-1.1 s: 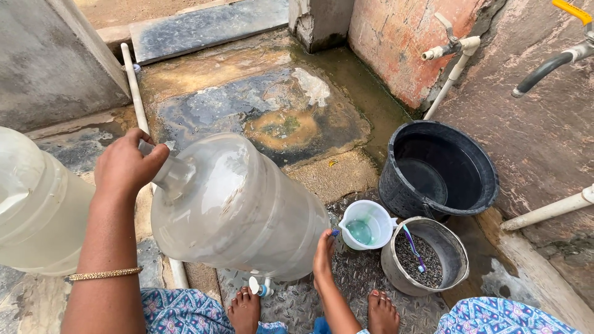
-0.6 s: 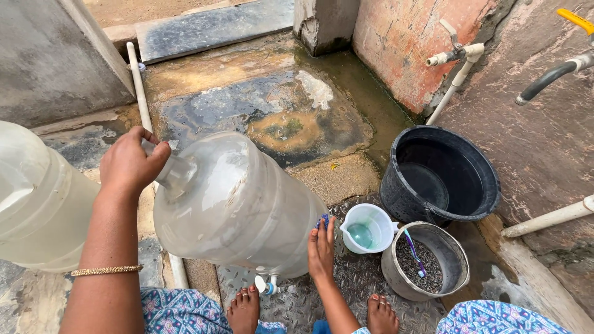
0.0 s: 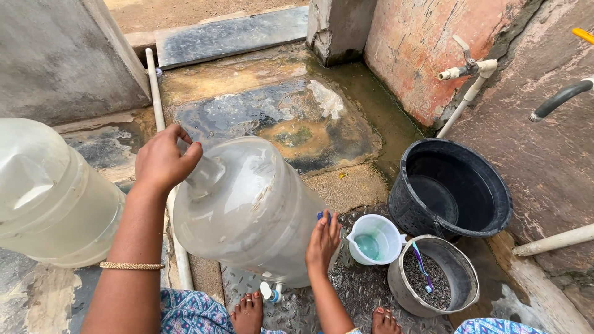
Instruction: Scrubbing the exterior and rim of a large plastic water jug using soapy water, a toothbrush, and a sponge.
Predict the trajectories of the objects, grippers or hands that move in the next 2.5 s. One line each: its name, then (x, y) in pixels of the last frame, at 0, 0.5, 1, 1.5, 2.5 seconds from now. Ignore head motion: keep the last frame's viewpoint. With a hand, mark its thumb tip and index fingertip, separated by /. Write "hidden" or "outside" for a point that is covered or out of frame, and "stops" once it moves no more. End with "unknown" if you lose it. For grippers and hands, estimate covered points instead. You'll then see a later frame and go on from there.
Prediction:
large clear plastic water jug with tap: (252, 212) (262, 209) (261, 209) (259, 208) (266, 212)
blue scrub sponge: (322, 217) (315, 229) (283, 239) (267, 243) hidden
left hand: (197, 150)/(185, 146) (200, 148)/(188, 146) (205, 145)/(193, 143) (201, 146)/(190, 145) (211, 147)/(199, 147)
right hand: (322, 222)/(327, 211) (298, 243)/(324, 219) (252, 270)/(281, 235) (254, 268)/(245, 250) (216, 280)/(201, 249)

